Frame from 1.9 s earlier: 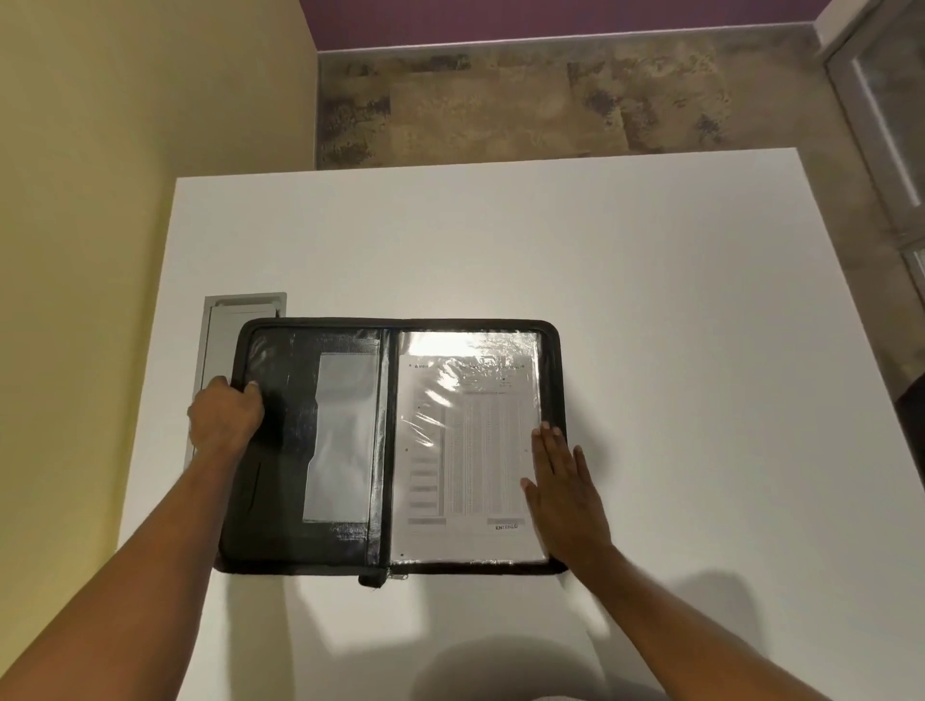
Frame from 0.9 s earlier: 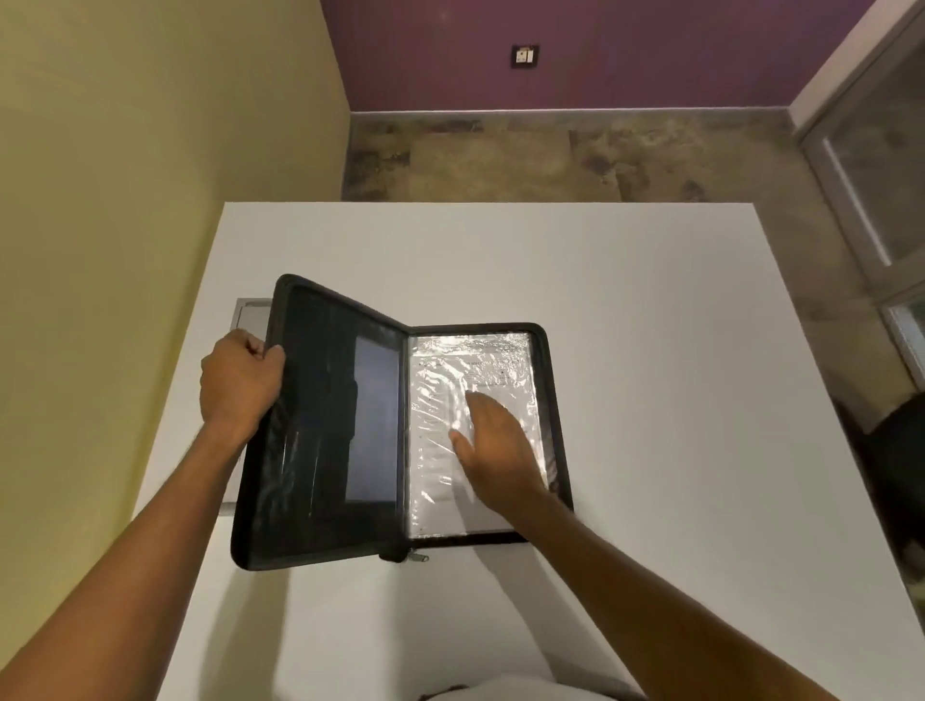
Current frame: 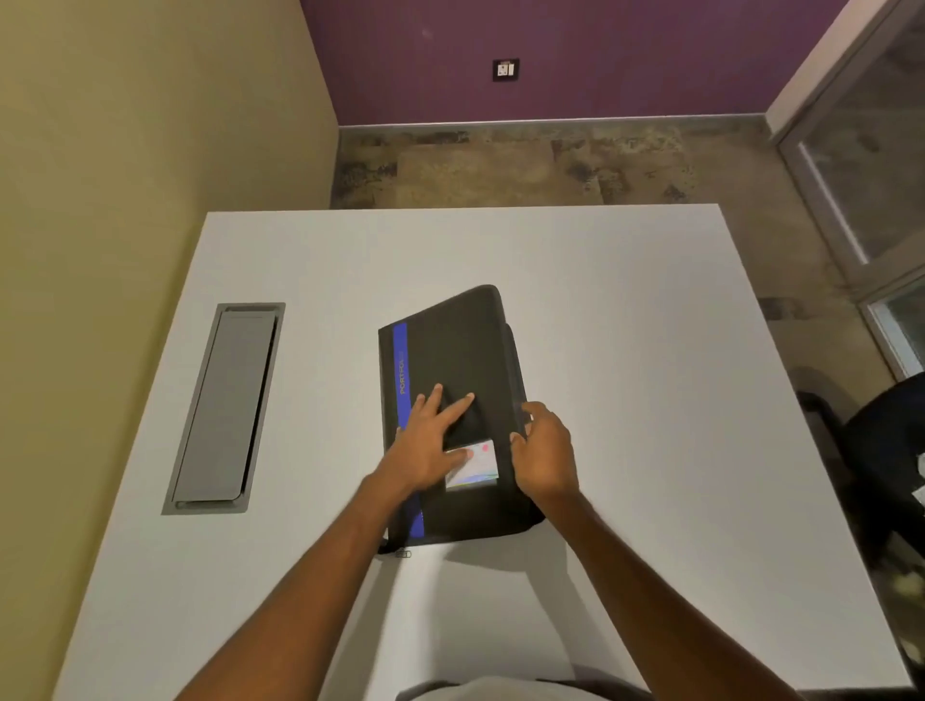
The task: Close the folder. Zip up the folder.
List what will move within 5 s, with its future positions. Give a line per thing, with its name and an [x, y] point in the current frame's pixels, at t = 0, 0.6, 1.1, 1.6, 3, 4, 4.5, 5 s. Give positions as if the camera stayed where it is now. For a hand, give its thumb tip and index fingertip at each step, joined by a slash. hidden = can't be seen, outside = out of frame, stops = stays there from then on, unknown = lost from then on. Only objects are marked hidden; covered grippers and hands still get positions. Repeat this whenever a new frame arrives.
left hand: [468, 450]/[468, 391] [486, 464]/[490, 411] [416, 507]/[409, 473] [390, 555]/[390, 552] [365, 560]/[380, 572] [541, 537]/[544, 479] [540, 533]/[539, 479] [534, 534]/[535, 485]
right hand: [513, 434]/[519, 409] [518, 450]/[531, 421] [502, 500]/[501, 497] [424, 564]/[422, 547] [506, 541]/[509, 555] [551, 527]/[553, 536] [559, 493]/[561, 497] [542, 406]/[546, 409]

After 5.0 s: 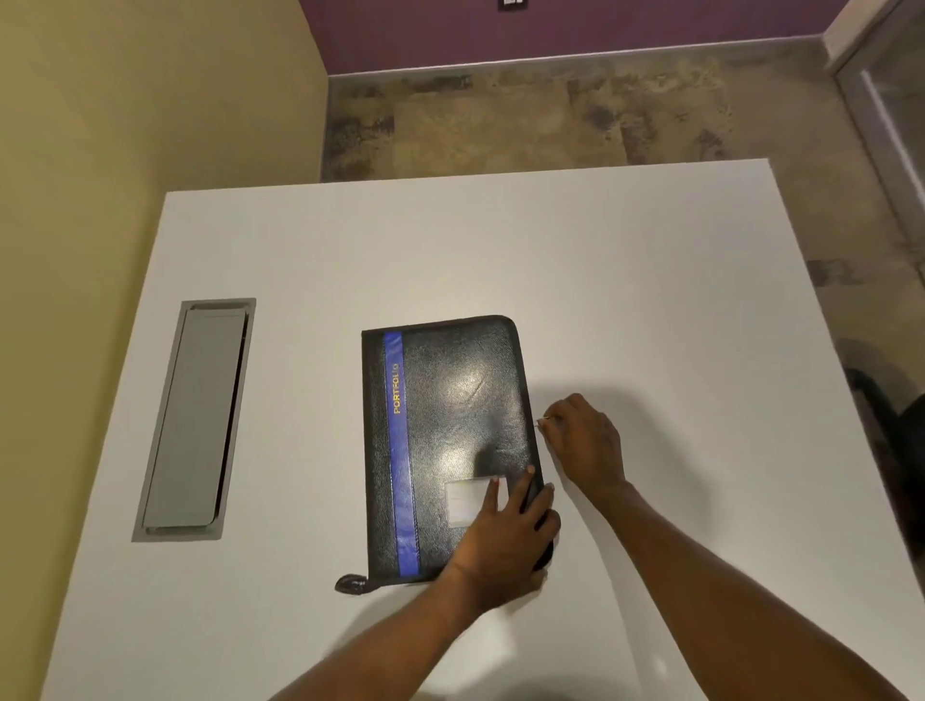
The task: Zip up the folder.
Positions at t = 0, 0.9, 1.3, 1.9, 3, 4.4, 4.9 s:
black zippered portfolio folder with blue stripe: [454, 448] [449, 441] [449, 443] [449, 433] [443, 429] [437, 445] [367, 343]
left hand: [536, 571]/[538, 512] [491, 350]/[471, 314] [487, 330]/[474, 320] [490, 332]/[473, 316] [451, 344]/[440, 320] [388, 461]/[367, 442] [316, 365]/[291, 344]
right hand: [547, 421]/[552, 423] [531, 347]/[539, 351] [533, 339]/[539, 343] [477, 310]/[476, 310] [405, 299]/[398, 298] [492, 467]/[511, 443] [419, 363]/[443, 336]

